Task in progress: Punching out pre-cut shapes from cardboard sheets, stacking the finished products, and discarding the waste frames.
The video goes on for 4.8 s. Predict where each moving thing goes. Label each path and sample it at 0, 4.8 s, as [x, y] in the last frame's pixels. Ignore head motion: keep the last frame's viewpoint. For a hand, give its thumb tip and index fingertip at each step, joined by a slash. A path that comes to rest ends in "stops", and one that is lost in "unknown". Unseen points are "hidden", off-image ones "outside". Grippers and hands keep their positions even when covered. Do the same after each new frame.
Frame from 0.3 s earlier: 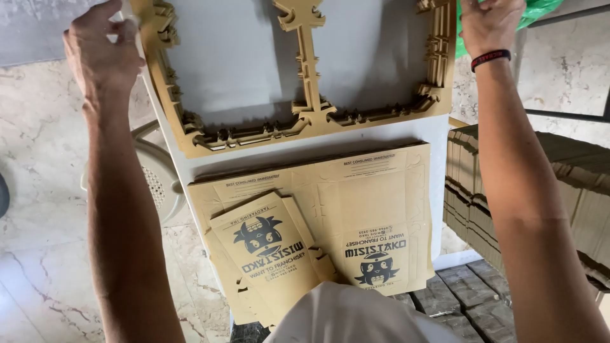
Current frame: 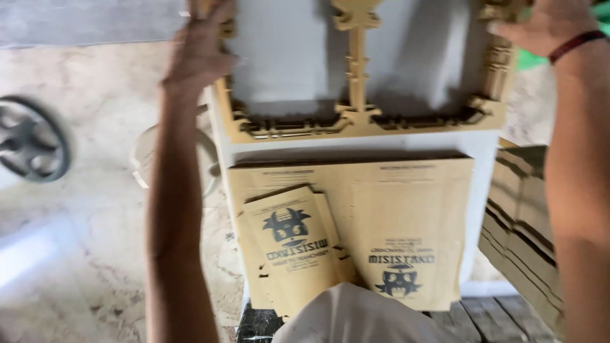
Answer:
left hand: [227, 60]/[239, 5] [346, 134]/[371, 116]

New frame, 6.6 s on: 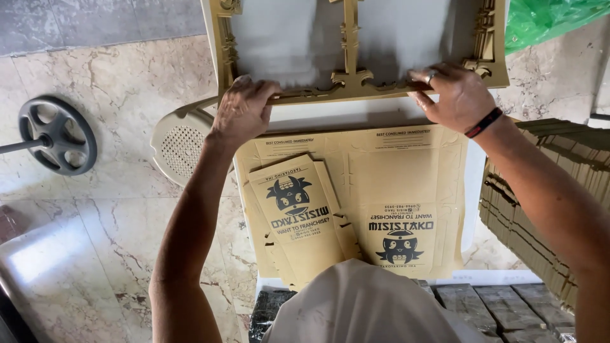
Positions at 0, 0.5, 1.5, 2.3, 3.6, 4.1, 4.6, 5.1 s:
cardboard waste frame: [351, 15] [349, 22] [349, 22] outside outside [398, 142] [366, 33] outside
left hand: [267, 105]/[279, 88] [304, 97]/[301, 89] [301, 123]/[301, 93] [243, 99]/[262, 86] outside [89, 118]/[103, 164] unknown
right hand: [414, 88]/[412, 74] [406, 68]/[406, 57] [403, 103]/[395, 76] [420, 89]/[413, 77] unknown

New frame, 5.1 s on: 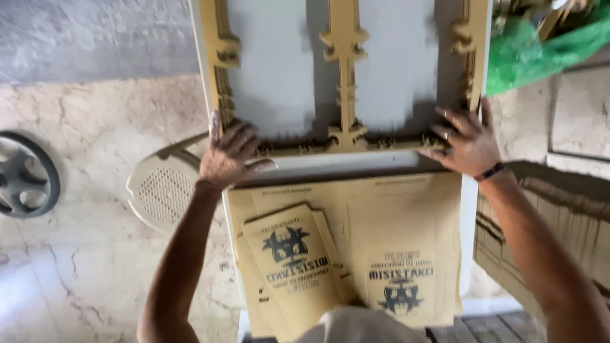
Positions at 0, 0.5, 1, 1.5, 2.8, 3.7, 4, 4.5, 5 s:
cardboard waste frame: [344, 45] [342, 51] [347, 104] stops
bunch of printed cardboard box blanks: [295, 272] [295, 272] [295, 272] [301, 271] outside outside outside outside outside
pre-cut printed cardboard sheet: [351, 250] [351, 250] [351, 250] [351, 250] [351, 250] [351, 250] [342, 245] [336, 223] [347, 229]
left hand: [274, 171]/[261, 144] [255, 168]/[251, 154] [249, 287]/[215, 269] [300, 322]/[263, 312] outside outside/[398, 332] outside/[326, 339] [253, 302]/[244, 289] [265, 325]/[253, 305]
right hand: [420, 157]/[432, 135] [432, 151]/[443, 140] [459, 253]/[476, 235] [353, 342]/[360, 300] outside outside outside [450, 284]/[460, 281] [439, 281]/[446, 279]

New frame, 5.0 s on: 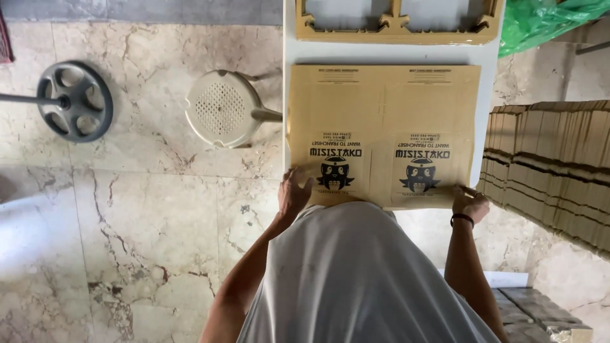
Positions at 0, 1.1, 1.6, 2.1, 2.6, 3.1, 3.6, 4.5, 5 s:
pre-cut printed cardboard sheet: [381, 136] [375, 129] [374, 128] [381, 128] [378, 138] [384, 150] [376, 151] [384, 149] [382, 147]
left hand: [315, 178]/[305, 166] [319, 178]/[312, 165] [318, 180]/[309, 163] [310, 179]/[300, 157] [303, 175]/[300, 165] [357, 193]/[344, 168] [428, 218]/[453, 182] [439, 192]/[463, 182] [456, 191]/[465, 159]
right hand: [456, 188]/[463, 187] [463, 187]/[466, 190] [464, 187]/[465, 185] [460, 190]/[457, 188] [453, 196]/[449, 195] [456, 220]/[443, 215] [436, 217]/[426, 226] [442, 220]/[438, 232] [474, 203]/[464, 217]

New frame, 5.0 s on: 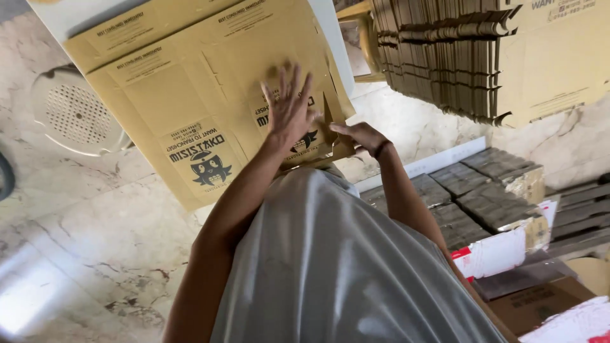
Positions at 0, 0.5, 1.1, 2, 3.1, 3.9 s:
pre-cut printed cardboard sheet: [217, 100] [213, 101] [217, 96] [229, 103] [222, 91] [225, 98]
left hand: [319, 114]/[310, 75] [304, 107]/[308, 56] [311, 70]/[275, 25] [303, 84]/[283, 32] [303, 75]/[309, 41] [302, 77]/[304, 43]
right hand: [330, 124]/[338, 138] [311, 111]/[319, 131] [316, 84]/[315, 104] [332, 64]/[319, 71] [310, 53]/[328, 67] [382, 70]/[372, 87]

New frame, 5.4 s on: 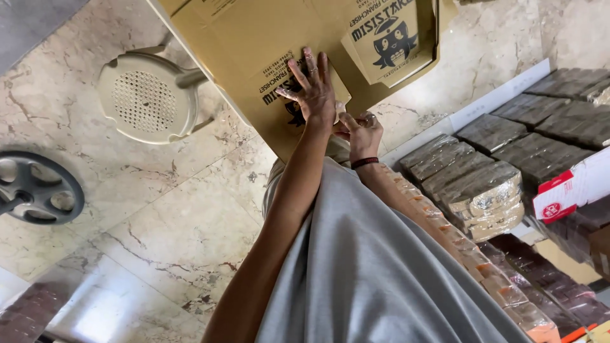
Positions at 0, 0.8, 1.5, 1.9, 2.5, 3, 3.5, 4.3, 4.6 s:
pre-cut printed cardboard sheet: [319, 43] [324, 44] [311, 32] [312, 25] [326, 13] [319, 11] [304, 15] [293, 21] [296, 20]
left hand: [332, 106]/[320, 54] [294, 116]/[303, 69] [294, 110]/[303, 61] [258, 116]/[239, 116] [256, 103]/[271, 109] [232, 101]/[263, 106] [238, 97]/[257, 105] [241, 88]/[260, 96] [234, 92]/[256, 99]
right hand: [340, 115]/[356, 120] [298, 154]/[313, 166] [298, 138]/[293, 149] [293, 142]/[302, 145] [272, 106]/[296, 106] [269, 105]/[292, 110] [244, 97]/[268, 101] [217, 93]/[253, 98] [238, 94]/[263, 93]

